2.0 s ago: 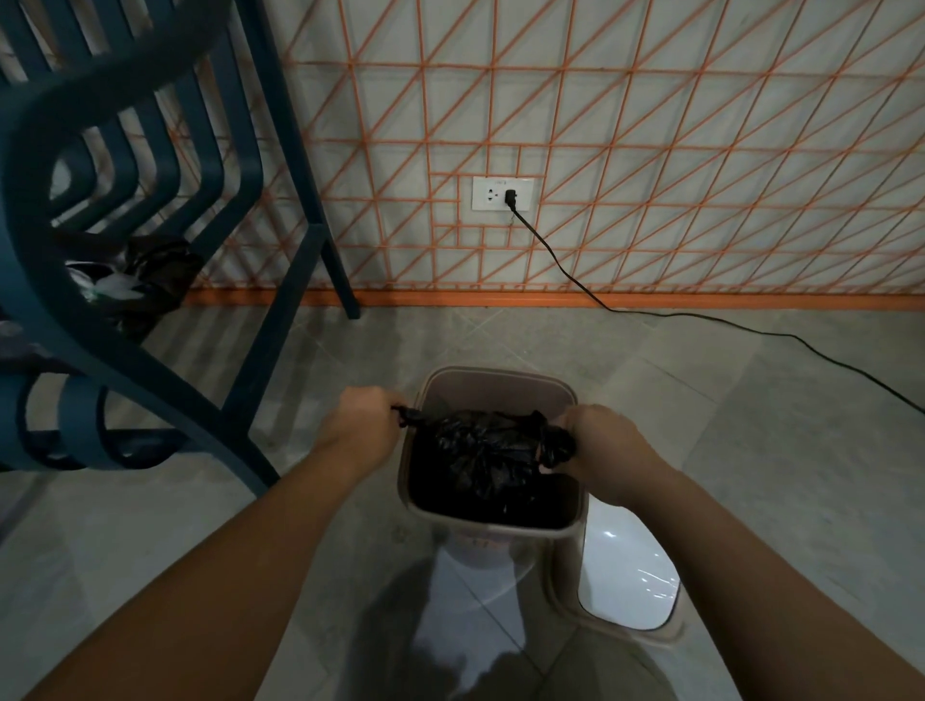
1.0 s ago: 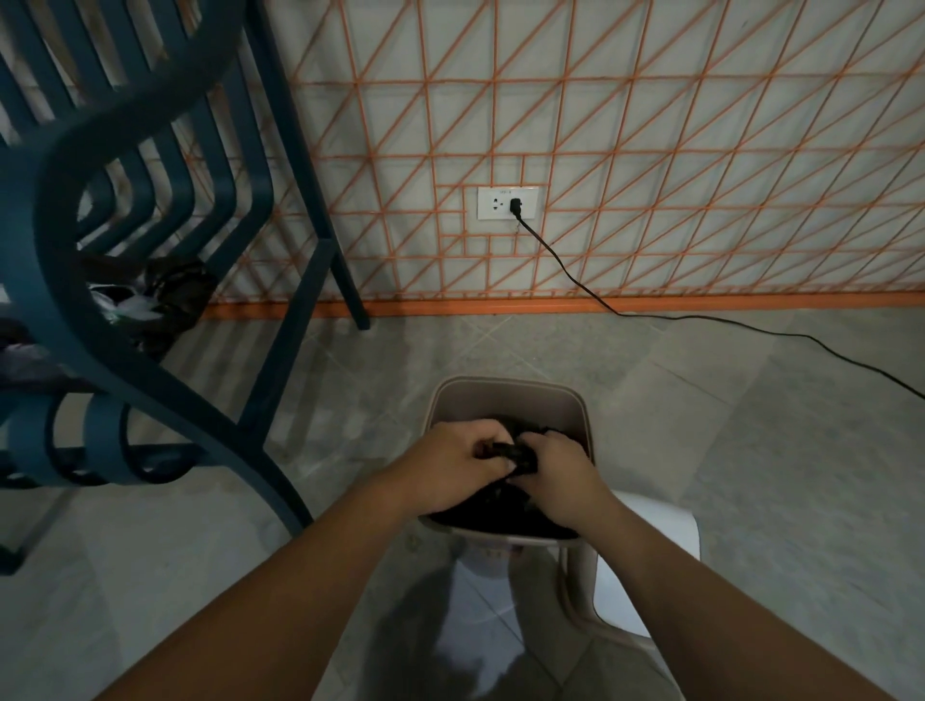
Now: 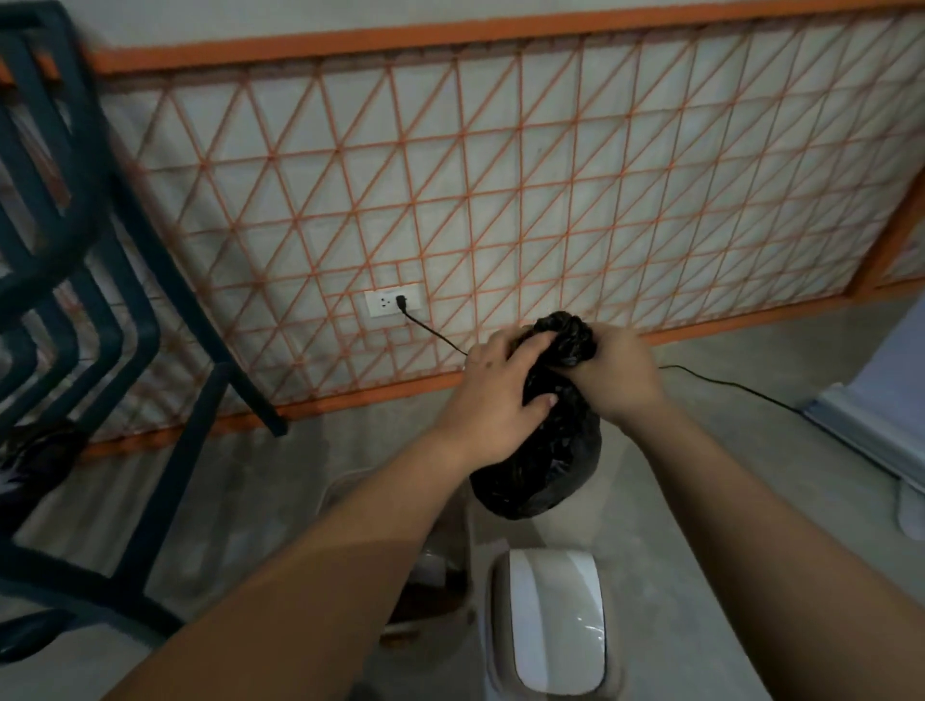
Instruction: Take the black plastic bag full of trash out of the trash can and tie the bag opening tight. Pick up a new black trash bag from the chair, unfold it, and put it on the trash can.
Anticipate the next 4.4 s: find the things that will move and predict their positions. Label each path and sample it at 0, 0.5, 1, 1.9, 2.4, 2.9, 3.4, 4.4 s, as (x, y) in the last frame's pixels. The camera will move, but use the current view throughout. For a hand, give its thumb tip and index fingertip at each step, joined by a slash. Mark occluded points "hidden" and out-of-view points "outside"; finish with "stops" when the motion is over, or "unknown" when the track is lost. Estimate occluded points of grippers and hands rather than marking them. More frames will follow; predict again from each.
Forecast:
full black trash bag: (543, 434) (613, 493) (612, 477) (600, 483) stops
empty black trash bag: (32, 465) (32, 465) (32, 465) (32, 465) (32, 465) (32, 465) (32, 465) outside
left hand: (551, 393)/(547, 328) (604, 469)/(603, 418) (582, 551)/(567, 495) (557, 663)/(514, 584) (572, 611)/(533, 545) (211, 377)/(214, 335) outside outside
right hand: (547, 353)/(550, 351) (623, 441)/(611, 428) (616, 510)/(652, 464) (594, 636)/(612, 604) (572, 550)/(589, 513) (216, 299)/(216, 295) outside outside

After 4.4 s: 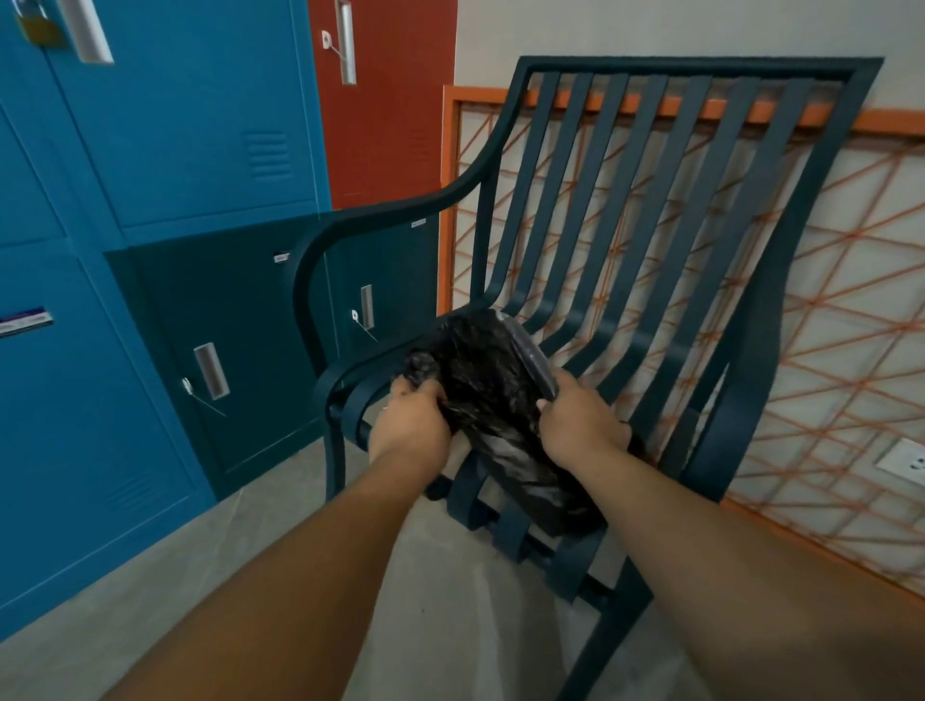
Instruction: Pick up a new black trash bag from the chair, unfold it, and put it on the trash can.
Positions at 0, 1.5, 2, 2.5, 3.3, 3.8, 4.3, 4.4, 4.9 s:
empty black trash bag: (499, 412) (907, 127) outside outside outside outside outside outside outside
left hand: (428, 410)/(438, 390) outside outside outside outside outside outside outside outside
right hand: (546, 394)/(555, 366) outside outside outside outside outside outside outside outside

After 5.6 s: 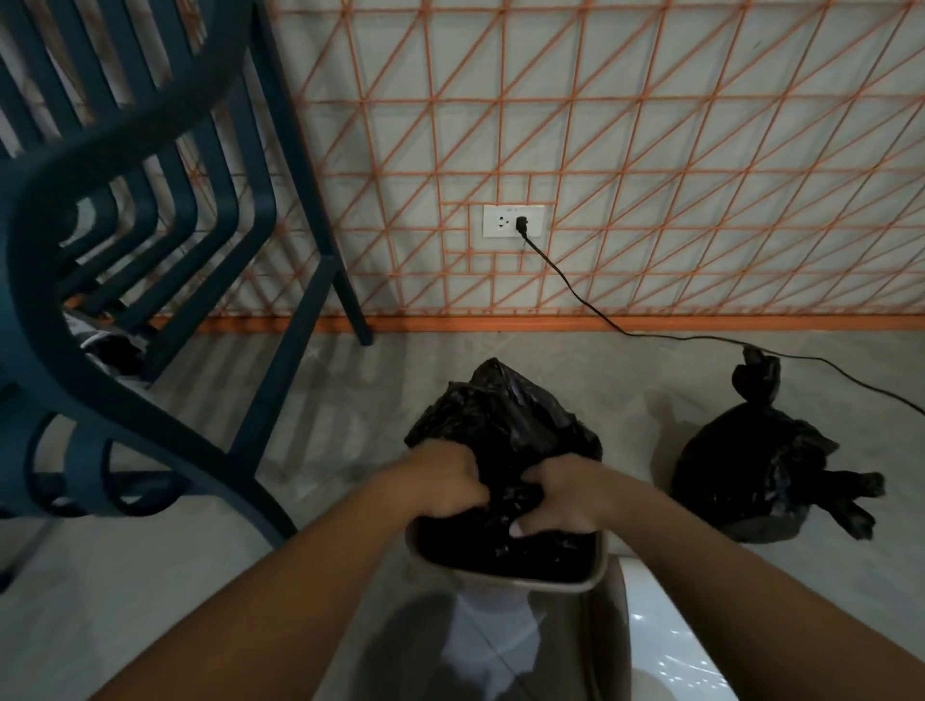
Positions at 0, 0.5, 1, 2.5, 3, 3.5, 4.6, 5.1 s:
empty black trash bag: (503, 463) (494, 476) (500, 498) (492, 502) (476, 508) (470, 507) (492, 520) (493, 537)
left hand: (484, 494)/(475, 485) (472, 465)/(456, 456) (451, 429)/(447, 431) (458, 478)/(454, 390) (416, 480)/(443, 424) (426, 469)/(406, 459) (432, 464)/(419, 445) (468, 493)/(443, 512)
right hand: (511, 527)/(526, 504) (495, 486)/(489, 425) (540, 456)/(531, 440) (527, 521)/(514, 411) (543, 518)/(513, 476) (518, 544)/(524, 549) (556, 514)/(534, 473) (503, 472)/(490, 417)

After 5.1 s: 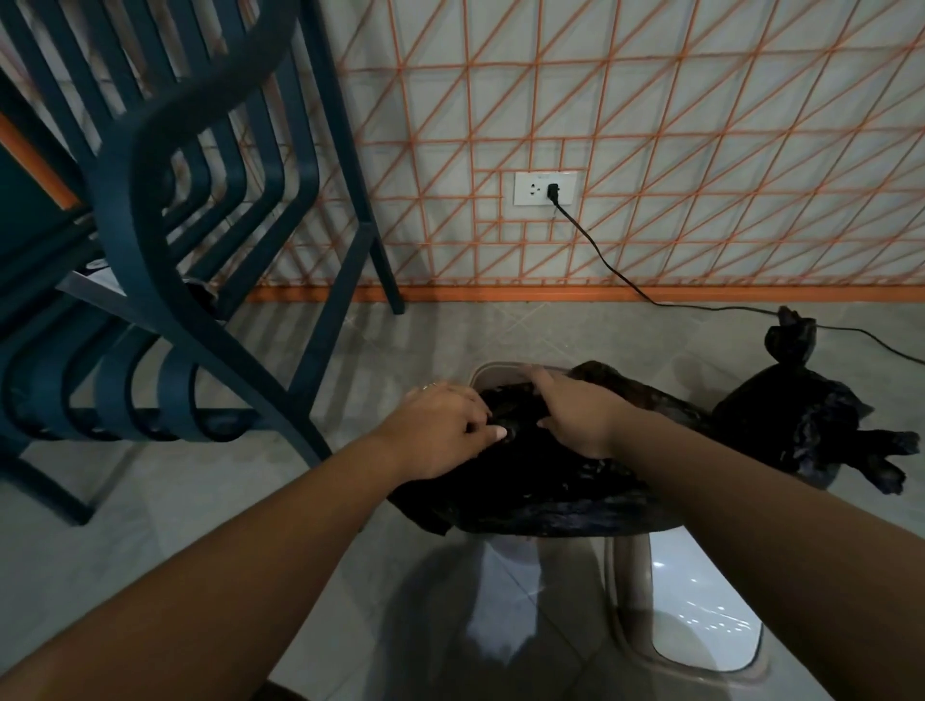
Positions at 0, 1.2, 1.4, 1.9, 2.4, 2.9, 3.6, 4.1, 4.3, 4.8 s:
empty black trash bag: (528, 474) (535, 429) (522, 426) (531, 438) (515, 458) (536, 452) (534, 437) (535, 431) (532, 436) (509, 463)
left hand: (506, 430)/(482, 448) (451, 378)/(434, 394) (421, 331)/(424, 337) (499, 464)/(489, 372) (494, 414)/(464, 350) (424, 522)/(442, 495) (408, 459)/(412, 461) (478, 394)/(481, 394) (448, 402)/(449, 397) (415, 429)/(418, 429)
right hand: (536, 419)/(524, 370) (533, 499)/(509, 456) (556, 507)/(534, 509) (526, 490)/(504, 437) (535, 475)/(526, 440) (635, 536)/(628, 482) (679, 449)/(673, 456) (582, 405)/(601, 383) (607, 407)/(610, 400) (605, 404)/(602, 433)

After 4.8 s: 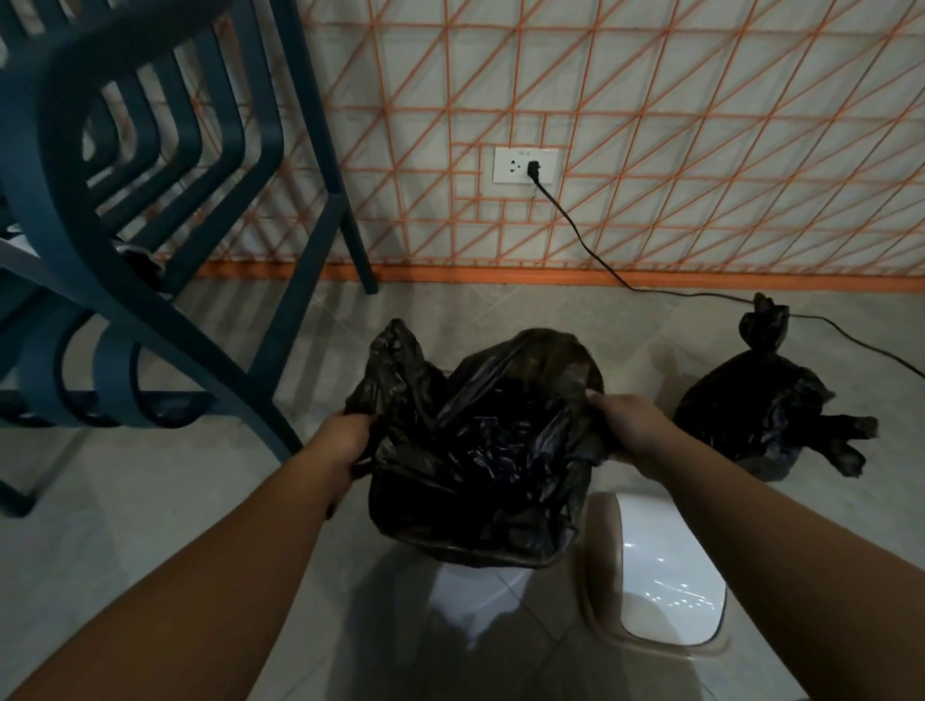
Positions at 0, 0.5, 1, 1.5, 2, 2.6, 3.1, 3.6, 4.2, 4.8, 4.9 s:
empty black trash bag: (484, 448) (478, 443) (478, 445) (474, 449) (492, 430) (489, 439) (482, 433) (477, 428) (495, 430) (485, 431) (481, 429)
left hand: (387, 413)/(390, 414) (380, 384)/(388, 388) (381, 384)/(396, 382) (386, 382)/(361, 361) (395, 386)/(389, 381) (414, 365)/(378, 320) (435, 390)/(405, 352) (446, 448)/(415, 375) (402, 450)/(416, 366) (370, 432)/(377, 449) (368, 458)/(368, 474)
right hand: (582, 388)/(578, 418) (582, 389)/(578, 388) (532, 367)/(571, 338) (512, 387)/(500, 308) (567, 299)/(563, 287) (492, 440)/(475, 396) (515, 423)/(504, 374) (478, 446)/(489, 446) (506, 513)/(472, 499) (576, 374)/(593, 382) (604, 407)/(611, 411)

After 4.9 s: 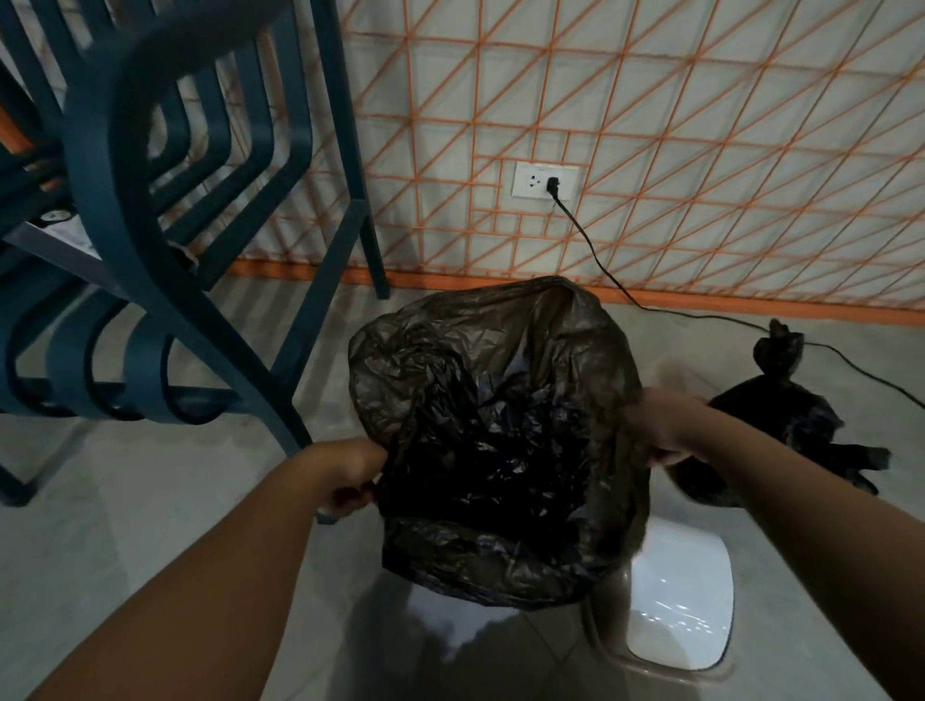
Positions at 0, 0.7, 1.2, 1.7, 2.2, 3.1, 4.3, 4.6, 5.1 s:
empty black trash bag: (499, 441) (487, 438) (491, 474) (480, 512) (485, 520) (472, 533) (477, 539) stops
left hand: (384, 464)/(384, 481) (404, 392)/(400, 369) (468, 378)/(461, 399) (443, 418)/(452, 421) (460, 412)/(463, 413) (451, 407)/(462, 426) (445, 420)/(460, 422) (444, 409)/(454, 406) (464, 421)/(451, 427)
right hand: (622, 424)/(628, 429) (553, 420)/(543, 403) (522, 401)/(512, 425) (466, 378)/(459, 406) (459, 373)/(445, 383) (459, 398)/(450, 385) (447, 425)/(461, 398) (460, 427)/(444, 425) (445, 396)/(435, 398)

